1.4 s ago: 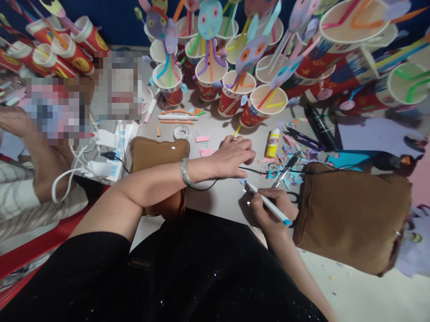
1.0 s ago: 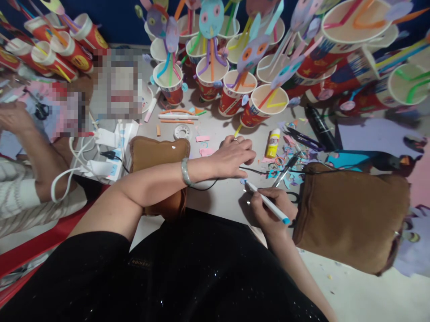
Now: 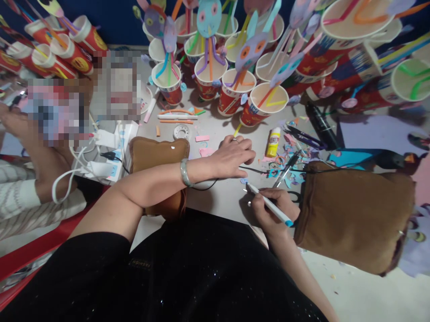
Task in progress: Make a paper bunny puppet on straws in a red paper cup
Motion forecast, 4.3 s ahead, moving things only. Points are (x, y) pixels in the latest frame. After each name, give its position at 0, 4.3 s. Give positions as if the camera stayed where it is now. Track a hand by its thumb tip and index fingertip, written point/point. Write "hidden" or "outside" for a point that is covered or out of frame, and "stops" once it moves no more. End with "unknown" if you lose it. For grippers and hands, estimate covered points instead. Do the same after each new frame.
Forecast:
white marker with blue end: (270, 205) (302, 224)
right hand: (258, 192)/(260, 195) (289, 216)/(290, 211)

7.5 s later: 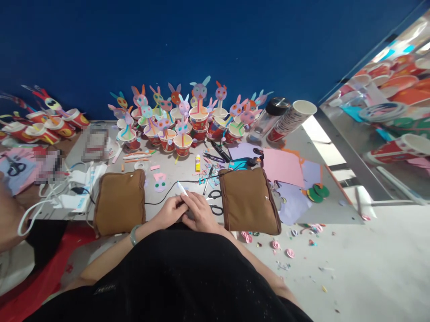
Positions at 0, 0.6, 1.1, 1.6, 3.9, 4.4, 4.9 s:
white marker with blue end: (183, 191) (138, 168) (124, 157) (127, 159) (124, 163) stops
left hand: (190, 203)/(192, 205) (140, 176)/(137, 182) (126, 165)/(123, 168) (123, 167)/(121, 168) unknown
right hand: (186, 212)/(181, 193) (195, 213)/(190, 205) (196, 213)/(192, 210) (196, 212)/(191, 210) (195, 213)/(190, 214) (200, 212)/(196, 211) (249, 188)/(247, 186)

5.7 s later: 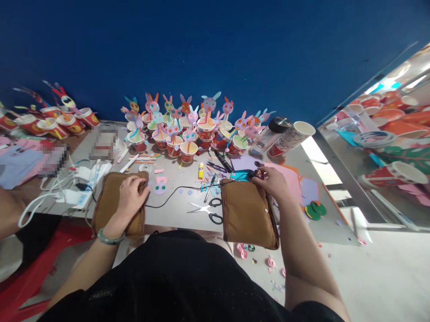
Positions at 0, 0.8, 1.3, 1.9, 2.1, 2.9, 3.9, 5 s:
pink and orange paper sheets: (288, 182) (283, 174) (287, 175) (291, 175) (291, 172) (299, 176) (296, 180) (296, 180)
right hand: (256, 177)/(257, 169) (262, 176)/(276, 178) unknown

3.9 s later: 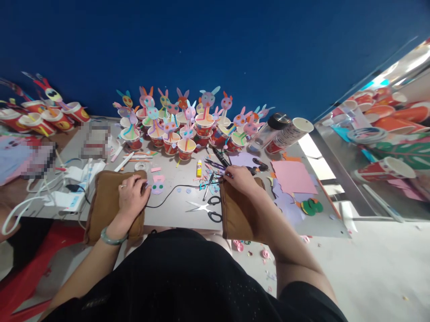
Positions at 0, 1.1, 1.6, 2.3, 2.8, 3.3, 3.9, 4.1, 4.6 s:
white straw: hidden hidden hidden (189, 181) (174, 185) (183, 189) (175, 195) (175, 195) (175, 201)
left hand: (149, 186)/(146, 182) (149, 185)/(147, 182) (149, 186)/(147, 182) (171, 191)/(175, 186) (176, 182)/(177, 187) (187, 190)/(183, 197) (177, 193)/(174, 197) (177, 194)/(173, 198) (178, 199)/(173, 202)
right hand: (226, 175)/(225, 175) (208, 166)/(213, 168) (215, 164)/(216, 166) (197, 176)/(200, 182) (178, 195)/(183, 201) (185, 198)/(188, 205) (287, 199)/(293, 197) (294, 201)/(306, 201) (272, 192)/(285, 195)

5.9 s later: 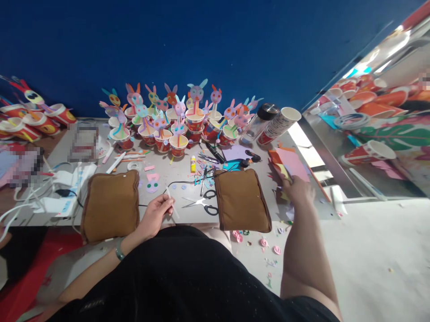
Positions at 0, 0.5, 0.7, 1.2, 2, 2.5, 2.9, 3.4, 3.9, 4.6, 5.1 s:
pink and orange paper sheets: (292, 164) (287, 162) (285, 162) stops
cut lavender paper sheet: (290, 196) hidden hidden hidden (280, 186) (277, 192) stops
white straw: (172, 202) (172, 204) (172, 205) (174, 205) (171, 204) (166, 202) (163, 200) (157, 200) (148, 200) (165, 187) hidden
left hand: (175, 199)/(171, 203) (175, 201)/(170, 206) (176, 201)/(171, 207) (178, 202)/(173, 208) (174, 201)/(170, 206) (169, 199)/(165, 205) (166, 198)/(161, 204) (159, 198)/(156, 204) (149, 198)/(148, 203) (172, 189)/(166, 191) (136, 160)/(138, 159)
right hand: (283, 178)/(289, 180) (272, 178)/(281, 170) (275, 177)/(277, 172) (271, 177)/(267, 178) (267, 194)/(265, 194) (289, 213)/(297, 217) unknown

